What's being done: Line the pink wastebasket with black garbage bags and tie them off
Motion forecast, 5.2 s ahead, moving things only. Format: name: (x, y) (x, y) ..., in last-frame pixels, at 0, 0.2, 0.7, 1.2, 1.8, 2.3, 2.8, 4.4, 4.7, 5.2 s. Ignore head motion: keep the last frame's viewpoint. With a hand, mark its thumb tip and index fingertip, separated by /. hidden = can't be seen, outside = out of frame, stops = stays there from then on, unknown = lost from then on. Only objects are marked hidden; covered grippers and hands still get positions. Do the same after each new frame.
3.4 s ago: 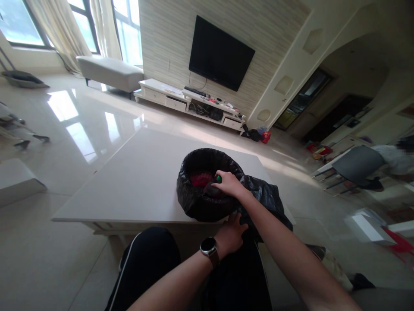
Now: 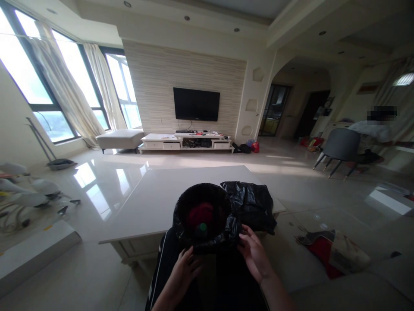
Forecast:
black garbage bag with red drawstrings: (206, 226) (204, 229) (202, 229) (207, 233) (207, 241) (207, 247) (204, 254) (208, 255) (212, 252) (205, 262)
right hand: (239, 233)/(239, 226) (235, 241)/(233, 229) (240, 236)/(238, 227) (245, 233)/(242, 231) (247, 239)/(244, 239) (251, 242)/(250, 236) (244, 254)/(243, 254) (247, 263)/(245, 257) (248, 272)/(245, 251) (276, 258)/(270, 253)

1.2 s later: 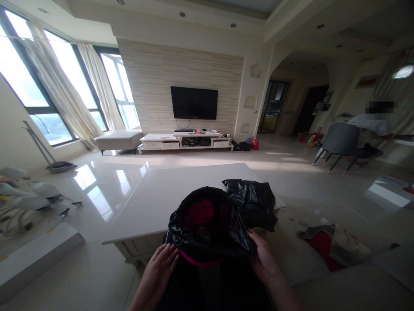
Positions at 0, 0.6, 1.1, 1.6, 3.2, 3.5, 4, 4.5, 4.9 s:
black garbage bag with red drawstrings: (209, 231) (210, 238) (209, 244) (207, 252) (212, 252) (215, 250) (209, 261) (201, 279) (207, 276)
right hand: (247, 230)/(244, 227) (249, 235)/(246, 235) (253, 238)/(252, 232) (247, 250)/(245, 250) (250, 259)/(248, 253) (250, 268)/(247, 247) (278, 253)/(272, 248) (263, 286)/(260, 266) (285, 263)/(277, 255)

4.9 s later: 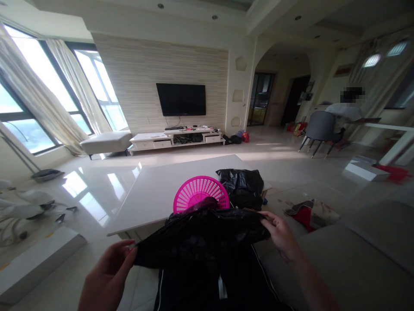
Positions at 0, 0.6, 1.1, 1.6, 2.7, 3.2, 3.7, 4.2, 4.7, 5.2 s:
black garbage bag with red drawstrings: (201, 237) (203, 233) (205, 239) (200, 243) (205, 234) (203, 239) (210, 235) (213, 241) (210, 244) (209, 237)
left hand: (140, 246)/(134, 245) (127, 265)/(121, 259) (160, 252)/(159, 252) (142, 243)/(136, 242) (124, 278)/(104, 260) unknown
right hand: (257, 217)/(254, 215) (263, 223)/(260, 217) (260, 226)/(259, 226) (245, 237)/(241, 231) (260, 229)/(258, 209) (256, 227)/(254, 229) (315, 237)/(313, 248) (293, 249)/(300, 259) (337, 287)/(316, 277) (301, 279)/(285, 245)

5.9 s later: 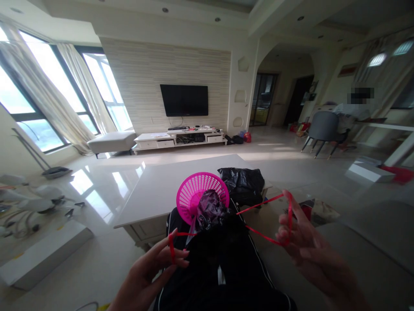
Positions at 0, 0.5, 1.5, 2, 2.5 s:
black garbage bag with red drawstrings: (211, 223) (203, 222) (209, 223) (207, 222) (211, 222)
left hand: (171, 265)/(173, 233) (129, 279)/(137, 234) (167, 268)/(149, 227) unknown
right hand: (301, 247)/(289, 197) (268, 240)/(280, 198) (274, 244)/(281, 198) (292, 234)/(278, 239) (320, 273)/(299, 282)

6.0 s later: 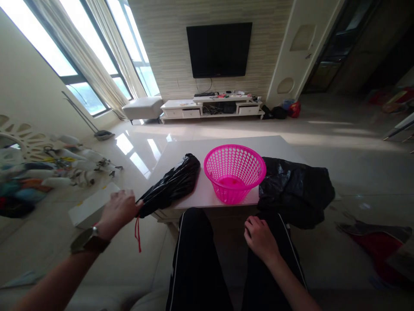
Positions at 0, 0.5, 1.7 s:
right hand: (248, 228)/(245, 230) (304, 230)/(308, 231) (271, 232)/(273, 216)

